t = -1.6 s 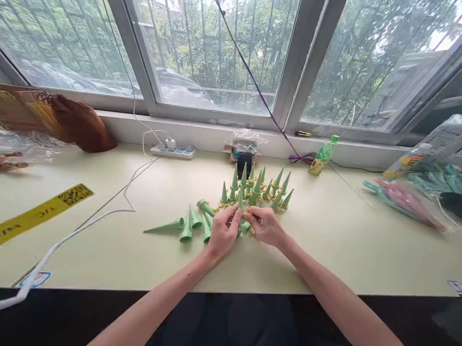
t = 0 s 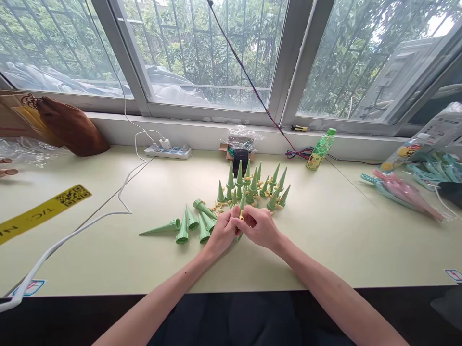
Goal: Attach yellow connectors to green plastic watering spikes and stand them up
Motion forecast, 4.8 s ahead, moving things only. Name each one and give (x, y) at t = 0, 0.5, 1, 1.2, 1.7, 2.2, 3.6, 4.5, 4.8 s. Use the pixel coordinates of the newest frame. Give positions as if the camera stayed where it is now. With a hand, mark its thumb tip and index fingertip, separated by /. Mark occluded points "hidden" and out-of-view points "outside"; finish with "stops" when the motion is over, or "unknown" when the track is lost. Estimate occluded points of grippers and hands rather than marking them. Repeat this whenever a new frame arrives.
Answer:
green plastic watering spike: (243, 203) (241, 202) (242, 203) (241, 203) (240, 201) (224, 204) (233, 206) stops
left hand: (239, 208)/(238, 226) (240, 209)/(242, 218) (240, 210)/(240, 220) (241, 211)/(241, 220) (240, 209)/(241, 219) (226, 204)/(228, 210) (240, 205)/(240, 201) (242, 206)/(240, 208) (241, 206)/(240, 205)
right hand: (235, 220)/(251, 226) (234, 221)/(252, 226) (233, 225)/(252, 230) (234, 224)/(252, 231) (233, 224)/(250, 231) (251, 207)/(259, 222) (248, 212)/(246, 216) (253, 199)/(251, 202) (251, 199)/(250, 205)

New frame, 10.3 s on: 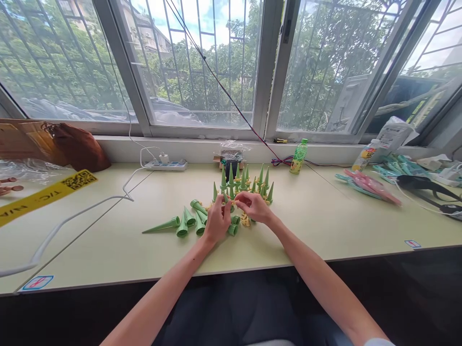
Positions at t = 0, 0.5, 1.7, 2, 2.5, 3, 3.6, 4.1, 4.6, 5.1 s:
right hand: (235, 203)/(235, 204) (235, 200)/(237, 206) (236, 202)/(235, 204) (236, 202)/(234, 202) (237, 201)/(236, 203) (235, 202)/(235, 204) (236, 201)/(241, 210) (237, 201)/(237, 205) (238, 201)/(244, 209) (236, 203)/(238, 207)

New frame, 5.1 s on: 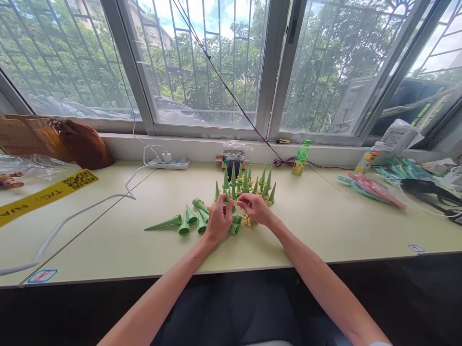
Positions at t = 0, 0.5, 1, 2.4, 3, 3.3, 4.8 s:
right hand: (237, 202)/(240, 207) (239, 201)/(245, 211) (237, 203)/(240, 209) (240, 198)/(246, 208) (231, 208)/(237, 210) (230, 209)/(238, 211) (239, 199)/(245, 209)

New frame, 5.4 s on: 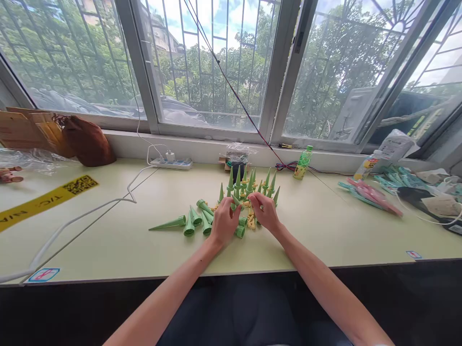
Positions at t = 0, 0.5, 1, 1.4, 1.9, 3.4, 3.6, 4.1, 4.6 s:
green plastic watering spike: (235, 202) (240, 207) (260, 210) (260, 210) (260, 210) (260, 210) (260, 210) (257, 203) (243, 198)
right hand: (251, 197)/(248, 203) (242, 205)/(241, 206) (281, 192)/(280, 198) (283, 192)/(288, 202) (277, 195)/(282, 204) (253, 218)/(252, 216) (255, 217)/(253, 217) (257, 212)/(253, 201) (239, 212)/(240, 198)

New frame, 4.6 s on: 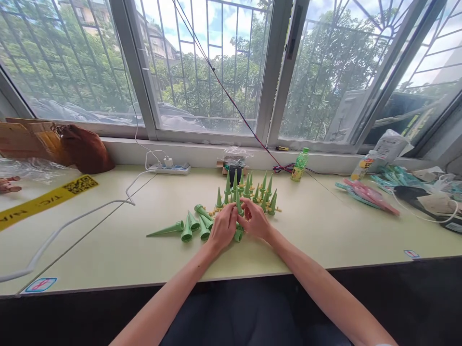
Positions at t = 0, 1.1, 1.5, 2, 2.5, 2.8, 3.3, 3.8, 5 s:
green plastic watering spike: (238, 203) (233, 202) (233, 202) (228, 200) (230, 201) (231, 202) (232, 201) (233, 202) (235, 204)
right hand: (237, 216)/(237, 202) (237, 215)/(239, 205) (237, 215)/(238, 208) (253, 206)/(250, 204) (246, 217)/(245, 214) (246, 217)/(244, 215) (246, 213)/(242, 213) (246, 211)/(243, 216) (248, 203)/(245, 205)

